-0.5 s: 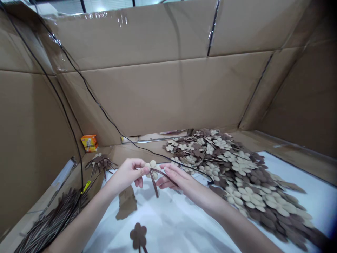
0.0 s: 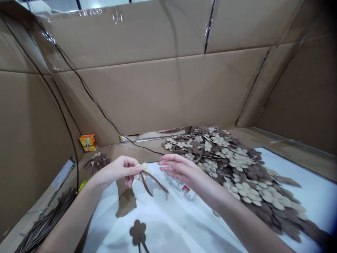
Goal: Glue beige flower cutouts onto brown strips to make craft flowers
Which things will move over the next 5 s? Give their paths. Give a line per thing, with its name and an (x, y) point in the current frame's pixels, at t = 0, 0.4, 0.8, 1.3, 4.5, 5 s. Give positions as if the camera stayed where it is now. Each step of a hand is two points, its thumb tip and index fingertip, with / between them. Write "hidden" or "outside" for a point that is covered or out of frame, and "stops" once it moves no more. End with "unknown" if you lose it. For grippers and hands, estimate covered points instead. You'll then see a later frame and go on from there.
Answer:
beige flower with brown strips: (143, 171) (150, 195) (154, 205) (151, 200) stops
left hand: (144, 169)/(138, 177) (153, 197)/(146, 200) (156, 203)/(147, 204) (158, 171)/(154, 180) (158, 183)/(155, 190) (143, 189)/(147, 188)
right hand: (169, 162)/(164, 159) (174, 164)/(164, 157) (177, 161)/(166, 156) (177, 161)/(165, 157) unknown

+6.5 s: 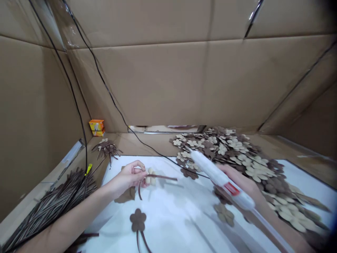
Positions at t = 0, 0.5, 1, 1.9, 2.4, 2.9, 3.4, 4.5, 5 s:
beige flower with brown strips: (150, 176) (154, 176) (155, 177) (157, 176) (158, 176) (159, 179) (134, 163) (144, 174) (144, 172)
white hot glue gun: (225, 184) (190, 215) (188, 216) (187, 219) (188, 219) (184, 222) (205, 198) (201, 196) (201, 196)
left hand: (149, 173)/(145, 171) (150, 174)/(147, 174) (151, 175)/(147, 176) (152, 175)/(147, 174) (153, 175)/(147, 173) (154, 179)/(148, 178) (137, 159)/(135, 157) (147, 167)/(145, 165) (145, 167)/(146, 164)
right hand: (217, 181)/(209, 172) (215, 212)/(187, 194) (218, 217)/(188, 196) (219, 219)/(194, 202) (219, 219)/(199, 205) (213, 208)/(200, 207) (241, 196)/(216, 184) (148, 199)/(146, 183) (148, 189)/(155, 190)

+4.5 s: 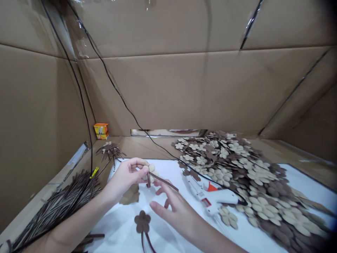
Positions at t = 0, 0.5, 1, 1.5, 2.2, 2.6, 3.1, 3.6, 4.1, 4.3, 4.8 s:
beige flower with brown strips: (151, 174) (150, 173) (150, 173) (150, 174) (149, 173) (149, 173) (152, 177) (151, 178) (155, 186) (157, 184) (157, 178)
left hand: (152, 168)/(150, 166) (150, 168)/(150, 166) (152, 171)/(147, 170) (152, 172)/(147, 169) (153, 172)/(145, 168) (153, 172)/(146, 167) (155, 177)/(147, 170) (154, 170)/(151, 172) (157, 175)/(157, 178) (154, 169)/(155, 174) (157, 176)/(154, 185)
right hand: (154, 200)/(151, 185) (153, 190)/(159, 191) (161, 186)/(166, 187) (166, 182)/(168, 181) (167, 190)/(167, 192) (171, 189)/(168, 185) (167, 185)/(168, 195) (165, 185)/(164, 193) (161, 183)/(158, 178) (162, 180)/(161, 173) (163, 183)/(163, 170)

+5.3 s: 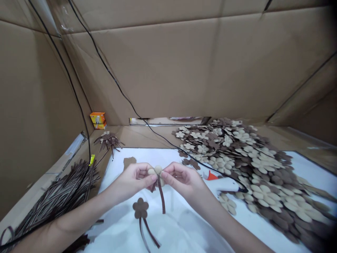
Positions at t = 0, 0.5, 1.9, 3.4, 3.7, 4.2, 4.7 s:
beige flower with brown strips: (157, 176) (158, 177) (153, 164) (155, 170) (154, 169) (159, 174) (161, 177)
left hand: (161, 176)/(155, 182) (161, 181)/(158, 184) (153, 165)/(153, 171) (156, 169)/(156, 173) (155, 169)/(154, 174) (161, 174)/(159, 180) (163, 179)/(159, 184)
right hand: (161, 173)/(162, 179) (160, 172)/(162, 179) (161, 175)/(166, 162) (159, 179)/(165, 187) (159, 176)/(165, 177) (162, 172)/(164, 177) (162, 178)/(165, 182)

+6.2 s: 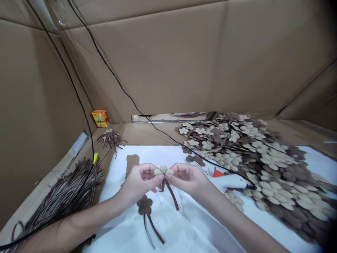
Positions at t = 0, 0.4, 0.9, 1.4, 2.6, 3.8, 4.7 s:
left hand: (166, 175)/(160, 179) (165, 174)/(160, 179) (167, 177)/(161, 183) (166, 179)/(160, 184) (168, 178)/(160, 183) (168, 179)/(161, 183) (162, 169)/(161, 176)

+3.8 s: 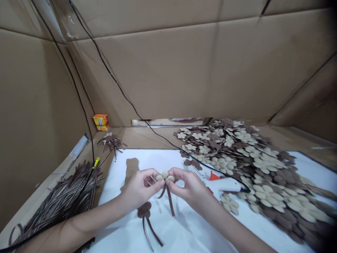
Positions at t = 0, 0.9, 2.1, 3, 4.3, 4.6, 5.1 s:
beige flower with brown strips: (165, 179) (158, 171) (155, 174) (161, 180) (167, 180) (168, 178) (172, 173)
left hand: (167, 181)/(160, 185) (161, 171)/(160, 178) (159, 174)/(155, 180) (162, 181)/(166, 187) (170, 186)/(172, 192) (173, 193)/(172, 192) (175, 202)/(176, 201)
right hand: (165, 180)/(166, 184) (162, 180)/(166, 185) (159, 181)/(164, 187) (167, 172)/(158, 166) (171, 176)/(163, 160) (171, 175)/(164, 162) (175, 170)/(169, 159)

